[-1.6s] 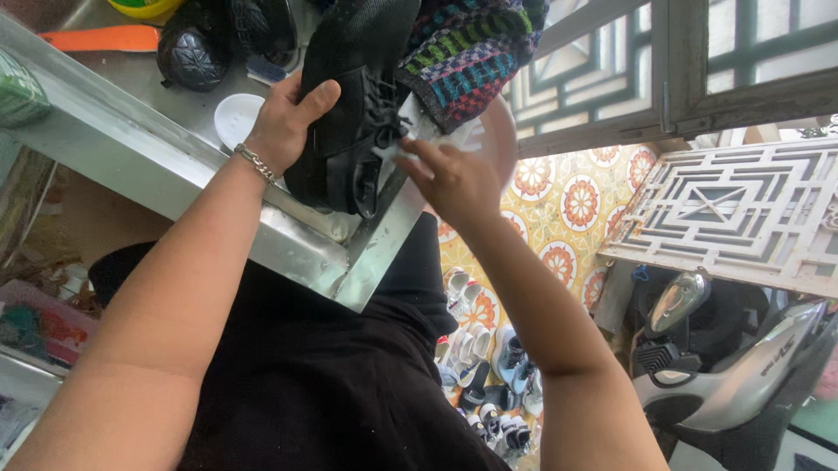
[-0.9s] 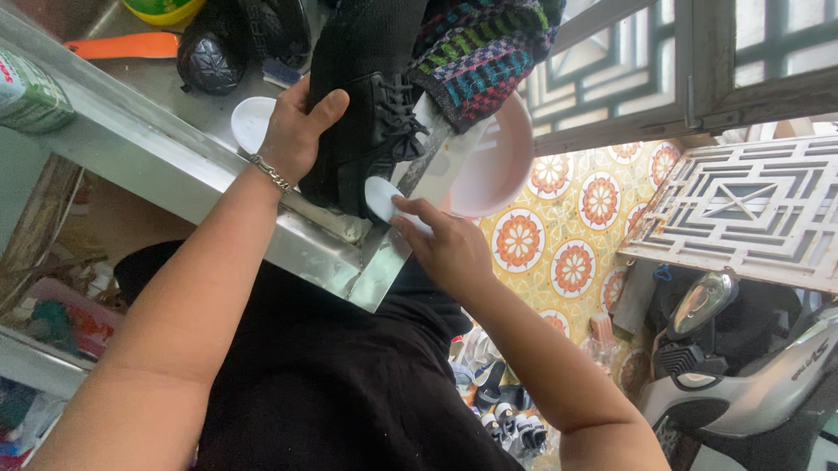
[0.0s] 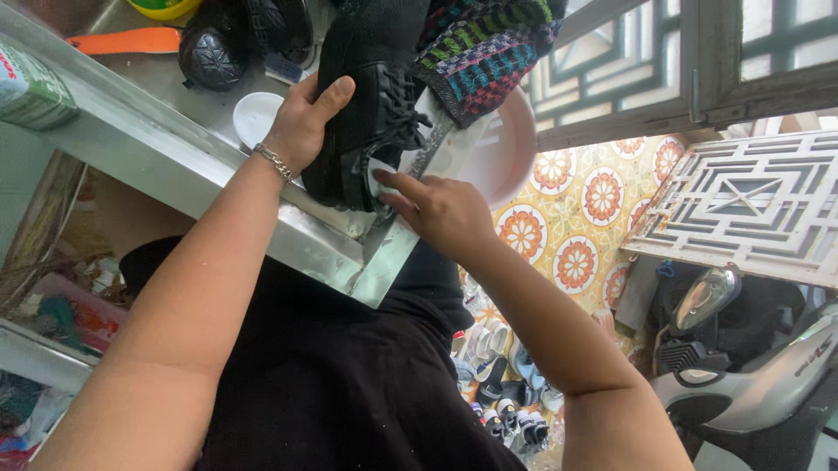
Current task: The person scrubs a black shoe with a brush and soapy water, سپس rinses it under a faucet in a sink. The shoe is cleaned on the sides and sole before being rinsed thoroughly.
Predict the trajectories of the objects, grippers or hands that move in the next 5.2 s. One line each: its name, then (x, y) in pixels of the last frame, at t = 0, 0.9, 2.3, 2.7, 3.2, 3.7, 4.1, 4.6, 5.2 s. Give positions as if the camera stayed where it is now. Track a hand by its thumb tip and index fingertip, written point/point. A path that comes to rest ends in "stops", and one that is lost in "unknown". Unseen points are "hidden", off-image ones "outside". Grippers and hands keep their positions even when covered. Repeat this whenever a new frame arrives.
black lace-up shoe: (367, 98) (359, 102) (358, 87) (336, 73) (359, 87) (346, 92) (353, 92) (323, 76) (234, 138)
white scrub brush: (381, 179) hidden (390, 156) (377, 137) (396, 157) (383, 160) (420, 157) (360, 181) (397, 138)
left hand: (347, 87)/(357, 85) (328, 77)/(347, 88) (321, 73)/(348, 72) (295, 52)/(337, 60) (321, 61)/(356, 71) (308, 70)/(342, 71) (308, 66)/(336, 66) (287, 64)/(322, 67) (160, 131)/(235, 124)
right hand: (392, 190)/(395, 171) (379, 156)/(396, 152) (396, 165)/(406, 145) (381, 151)/(386, 133) (392, 160)/(397, 150) (389, 177)/(393, 161) (398, 163)/(402, 152) (375, 197)/(376, 177) (416, 179)/(421, 148)

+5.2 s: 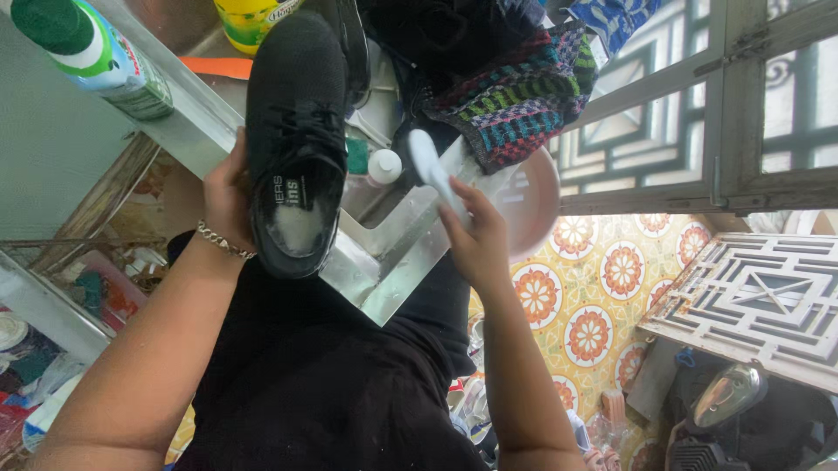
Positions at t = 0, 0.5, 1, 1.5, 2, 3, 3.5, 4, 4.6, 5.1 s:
black lace-up shoe: (296, 144) (280, 191) (286, 178) (304, 163) (359, 221) (369, 217) (367, 203) (365, 198) (364, 197) (342, 217)
white scrub brush: (432, 167) (417, 151) (403, 135) (428, 182) (402, 209) (368, 260) (417, 216) (361, 263) (350, 265) (435, 194)
left hand: (240, 128)/(299, 132) (260, 244)/(231, 155) (272, 247)/(271, 233) (326, 168)/(346, 132) (320, 276)/(345, 243) (280, 202)/(377, 194) (266, 196)/(374, 188) (259, 188)/(369, 179) (264, 181)/(367, 176) (316, 239)/(336, 215)
right hand: (442, 206)/(451, 180) (326, 166)/(324, 154) (417, 169)/(413, 142) (422, 222)/(434, 178) (402, 230)/(411, 202) (393, 270)/(402, 244) (403, 246)/(414, 223) (385, 274)/(391, 249) (384, 262)/(395, 236) (420, 227)/(434, 204)

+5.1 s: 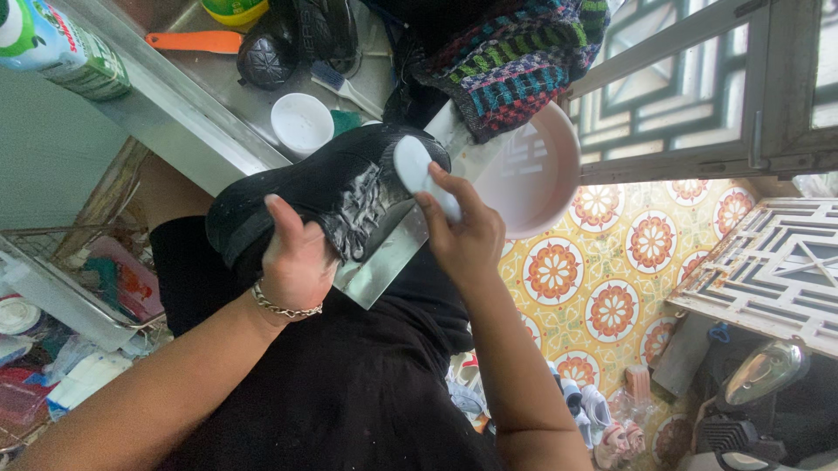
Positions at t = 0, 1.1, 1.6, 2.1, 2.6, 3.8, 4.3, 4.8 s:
black lace-up shoe: (327, 199) (302, 143) (215, 111) (233, 112) (298, 201) (310, 195) (296, 195) (289, 199)
white scrub brush: (419, 171) (448, 116) (399, 97) (357, 81) (324, 217) (414, 149) (364, 198) (383, 181)
left hand: (298, 223)/(324, 197) (215, 183)/(263, 148) (86, 128)/(199, 90) (213, 169)/(226, 134) (350, 242)/(354, 235) (346, 256)/(343, 262) (339, 255)/(341, 261) (318, 266)/(328, 270)
right hand: (403, 209)/(417, 183) (440, 143)/(460, 112) (296, 140)/(290, 116) (373, 123)/(363, 76) (354, 230)/(355, 199) (391, 186)/(400, 159) (380, 215)/(389, 188) (395, 198)/(407, 177)

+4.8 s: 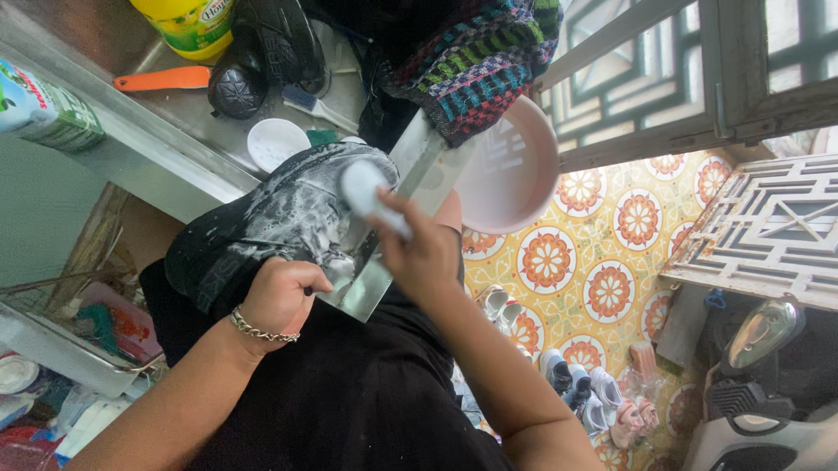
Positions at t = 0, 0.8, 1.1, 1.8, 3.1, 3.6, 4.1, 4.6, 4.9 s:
black lace-up shoe: (281, 222) (342, 204) (339, 205) (335, 196) (336, 190) (336, 196) (221, 157) (252, 76) (325, 29)
white scrub brush: (371, 195) (425, 170) (423, 168) (419, 162) (335, 269) (368, 226) (360, 129) (335, 118) (319, 112)
left hand: (317, 284)/(328, 287) (316, 243)/(335, 224) (341, 238)/(358, 223) (200, 191)/(317, 164) (202, 141)/(284, 127) (193, 159)/(292, 127) (63, 174)/(170, 112) (178, 76)/(231, 69) outside/(274, 30)
right hand: (384, 209)/(393, 188) (409, 202)/(420, 178) (409, 202)/(420, 178) (405, 206)/(417, 179) (372, 272)/(367, 243) (368, 264)/(364, 235) (379, 166)/(377, 131) (331, 105)/(308, 95) (339, 18)/(335, 16)

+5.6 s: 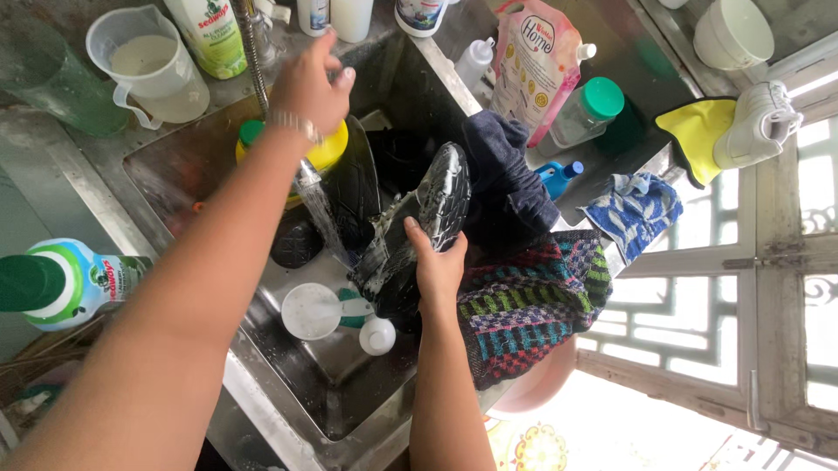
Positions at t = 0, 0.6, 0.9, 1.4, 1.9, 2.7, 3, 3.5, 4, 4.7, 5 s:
black lace-up shoe: (412, 235) (342, 257) (345, 256) (351, 251) (344, 255) (373, 209) (390, 204) (367, 223) (327, 274) (328, 269) (341, 231)
small white bowl: (312, 311) (312, 311) (303, 335) (319, 363) (324, 382) stops
left hand: (344, 68)/(328, 42) (286, 277)/(284, 264) (303, 282)/(302, 273) (303, 328)/(300, 328) (298, 284)/(297, 288) (333, 216)/(340, 212) (353, 193)/(353, 211) (337, 203)/(328, 228) (289, 246)/(294, 259) (319, 229)/(323, 239) (307, 221)/(313, 238)
right hand: (410, 224)/(442, 224) (348, 240)/(373, 230) (347, 244)/(377, 231) (349, 243)/(393, 230) (348, 242)/(381, 236) (360, 226)/(414, 205) (368, 220)/(436, 207) (345, 228)/(398, 218) (324, 258)/(339, 252) (343, 252)/(353, 230) (346, 228)/(355, 214)

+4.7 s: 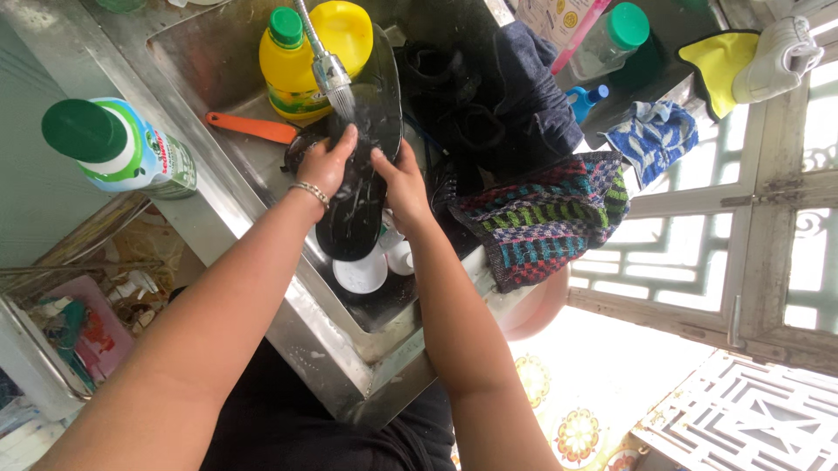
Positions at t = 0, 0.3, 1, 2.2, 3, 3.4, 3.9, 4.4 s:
black lace-up shoe: (357, 173) (368, 137) (386, 140) (351, 195) (351, 207) (352, 207) (356, 200) (361, 178)
left hand: (351, 128)/(351, 144) (333, 126)/(338, 146) (354, 138)/(360, 150) (342, 123)/(334, 134) (345, 131)/(339, 126) (360, 120)/(335, 118) (348, 122)/(351, 114) (357, 122)/(361, 115)
right hand: (376, 153)/(382, 135) (378, 131)/(385, 118) (423, 126)/(415, 113) (371, 146)/(334, 165) (355, 183)/(348, 190) (355, 186)/(350, 185) (359, 176)/(353, 177) (373, 165)/(370, 158)

